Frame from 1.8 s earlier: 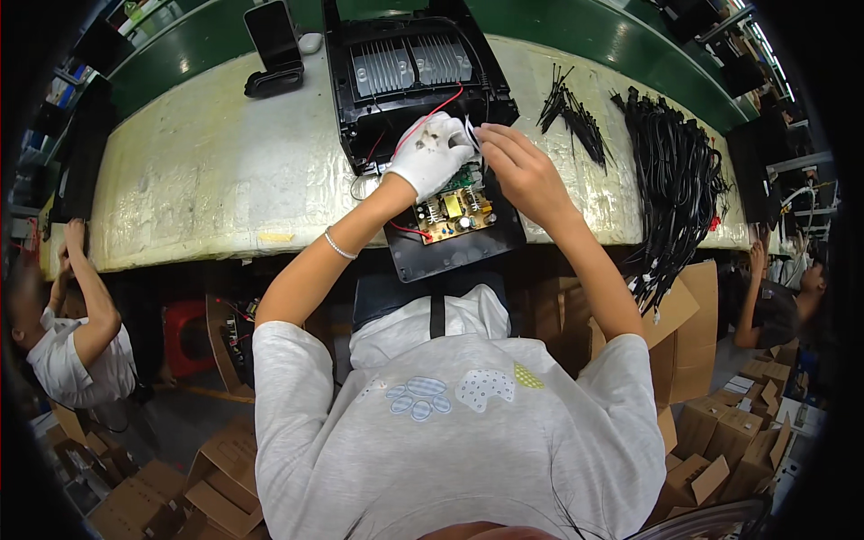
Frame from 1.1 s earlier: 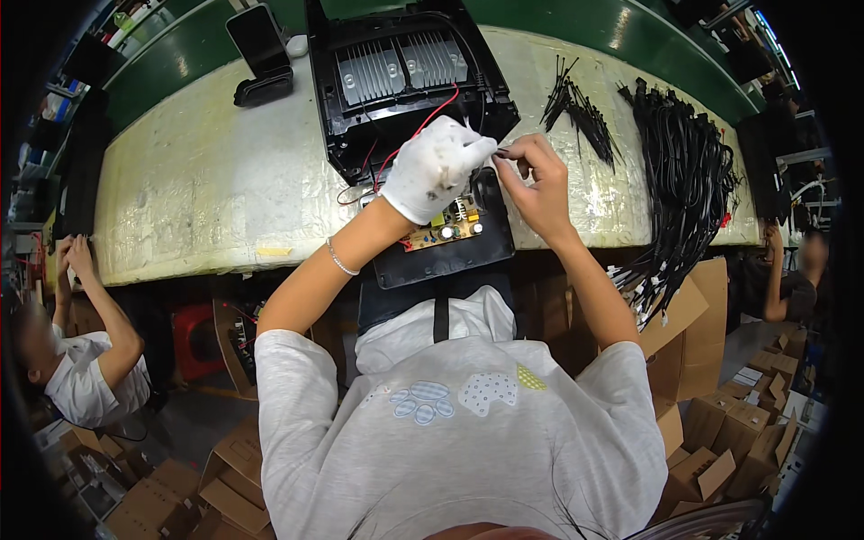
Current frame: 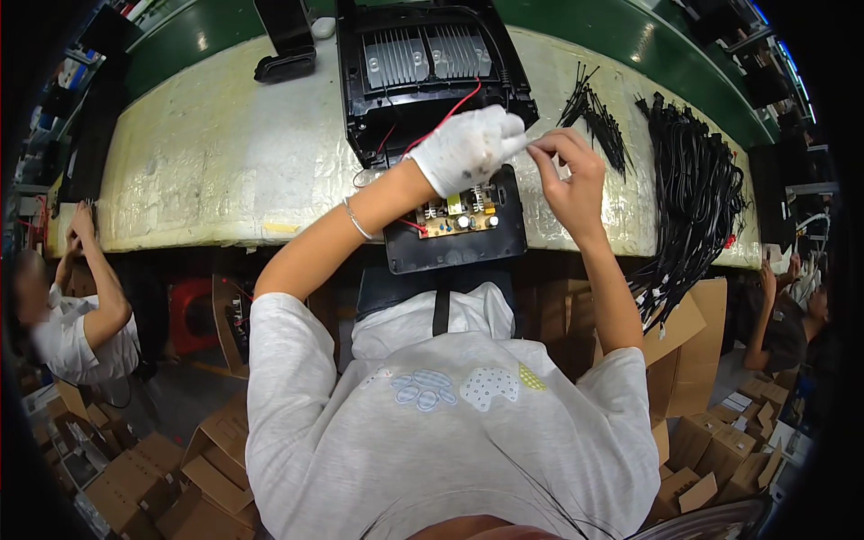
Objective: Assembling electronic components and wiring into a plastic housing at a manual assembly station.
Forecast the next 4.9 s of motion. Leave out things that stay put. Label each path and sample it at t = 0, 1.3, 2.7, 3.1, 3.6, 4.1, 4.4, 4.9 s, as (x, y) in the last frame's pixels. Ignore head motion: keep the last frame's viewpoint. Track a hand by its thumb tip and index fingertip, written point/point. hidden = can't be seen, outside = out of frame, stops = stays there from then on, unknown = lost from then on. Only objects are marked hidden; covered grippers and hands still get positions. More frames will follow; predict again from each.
black cover panel with circuit board: (455, 223) (452, 216) (480, 219) (483, 211) (485, 200) stops
left hand: (507, 152)/(516, 145) (436, 276)/(430, 242) (438, 230)/(422, 201) (455, 219)/(428, 191) (456, 198)/(433, 170) stops
right hand: (535, 147)/(538, 147) (541, 157)/(541, 126) (438, 193)/(449, 150) (471, 160)/(436, 126) (472, 160)/(456, 151) (482, 174)/(461, 168) (455, 151)/(443, 139) (475, 167)/(456, 156)

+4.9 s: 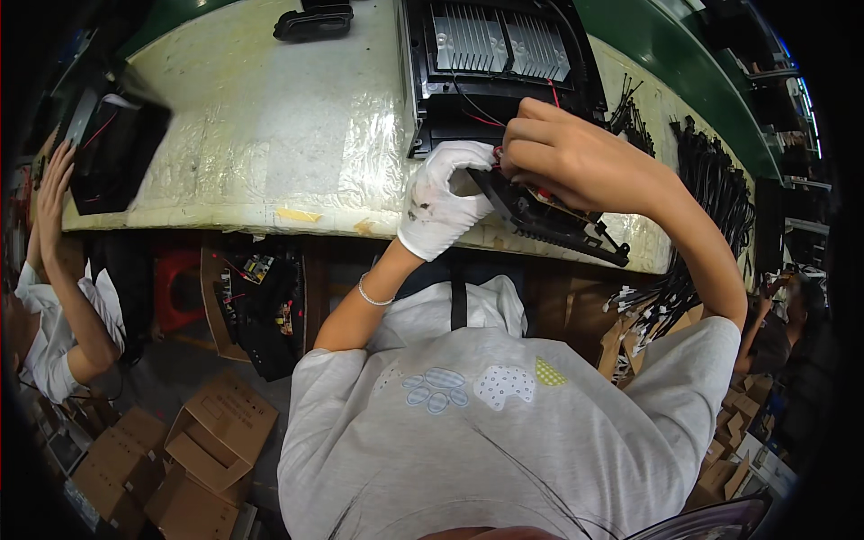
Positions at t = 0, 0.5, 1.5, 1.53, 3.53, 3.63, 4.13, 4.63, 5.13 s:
black plastic housing with heat sinks: (115, 146) (115, 146) (115, 146) (115, 146) (160, 88) (158, 89) (277, 246) (496, 174) (507, 56)
left hand: (501, 199)/(485, 167) (499, 202)/(487, 173) (482, 200)/(490, 186) (483, 204)/(489, 192) (174, 157)/(173, 159) (167, 166)/(172, 170) (293, 313)/(258, 296) (397, 256)/(370, 204) outside
right hand: (538, 179)/(523, 165) (533, 172)/(523, 157) (590, 269)/(610, 236) (599, 261)/(622, 233) (439, 125)/(430, 84) (420, 124)/(414, 84) (291, 183)/(309, 83) (568, 116)/(558, 108) (579, 13)/(564, 12)

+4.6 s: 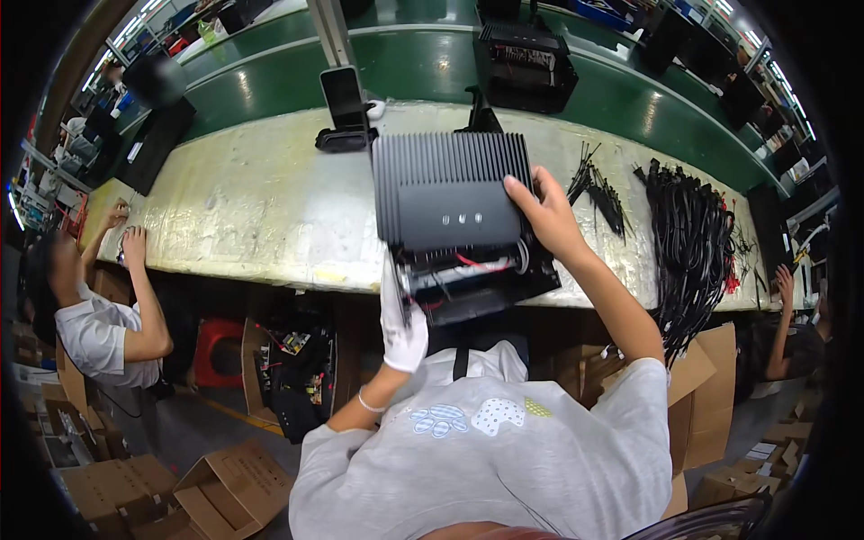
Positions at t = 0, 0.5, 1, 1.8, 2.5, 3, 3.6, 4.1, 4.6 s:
black plastic housing with heat sinks: (463, 232) (466, 150) (473, 159) stops
black power cord: hidden hidden hidden (742, 224) (569, 142) (485, 146) (491, 159) (505, 168) (491, 179)
left hand: (408, 314)/(387, 272) (413, 103)/(388, 83) (420, 299)/(433, 280) (433, 291)/(429, 249) (540, 79)/(576, 110) unknown
right hand: (508, 181)/(507, 179) (513, 104)/(509, 106) (593, 274)/(580, 250) (743, 245)/(741, 246) (649, 239)/(630, 236) (537, 245)/(533, 232) (513, 234)/(513, 236) (528, 271)/(507, 297) (529, 324)/(529, 324)

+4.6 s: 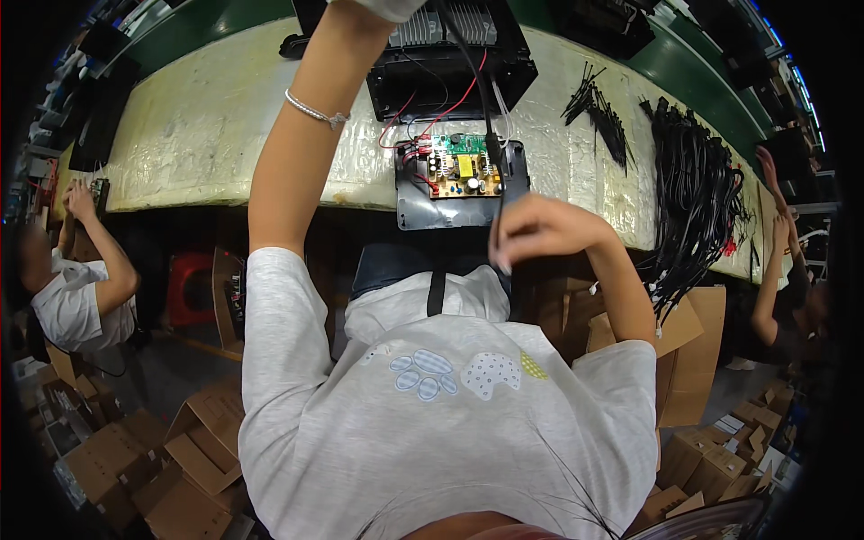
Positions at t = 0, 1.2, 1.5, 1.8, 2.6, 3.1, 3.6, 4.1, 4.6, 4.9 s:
black power cord: (475, 70) (491, 30) (449, 33) (483, 32) (464, 19) stops
black cable tie: hidden hidden hidden hidden (579, 145) (528, 119) (515, 133) (487, 110) (498, 114) (499, 118)
left hand: outside outside outside outside (483, 152)/(488, 138) (492, 127)/(491, 129) (486, 132)/(481, 131) (479, 126)/(471, 125) (488, 114)/(491, 109) (464, 124)/(489, 114)
right hand: (514, 248)/(514, 249) (505, 157)/(501, 151) (502, 163)/(499, 155) (561, 133)/(567, 130) (582, 174)/(582, 167) (512, 121)/(507, 127) (522, 139)/(523, 134) (509, 141)/(505, 135) (499, 130)/(501, 119) (508, 129)/(509, 121)

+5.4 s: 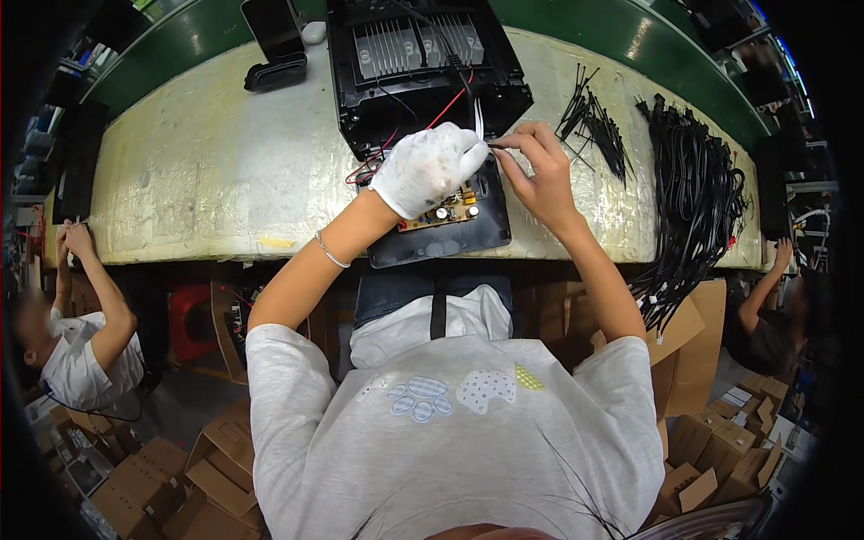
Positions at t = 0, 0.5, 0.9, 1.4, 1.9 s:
left hand: (462, 164)/(482, 149) (471, 164)/(490, 151) (462, 156)/(484, 146) (463, 157)/(485, 147) (484, 158)/(498, 138)

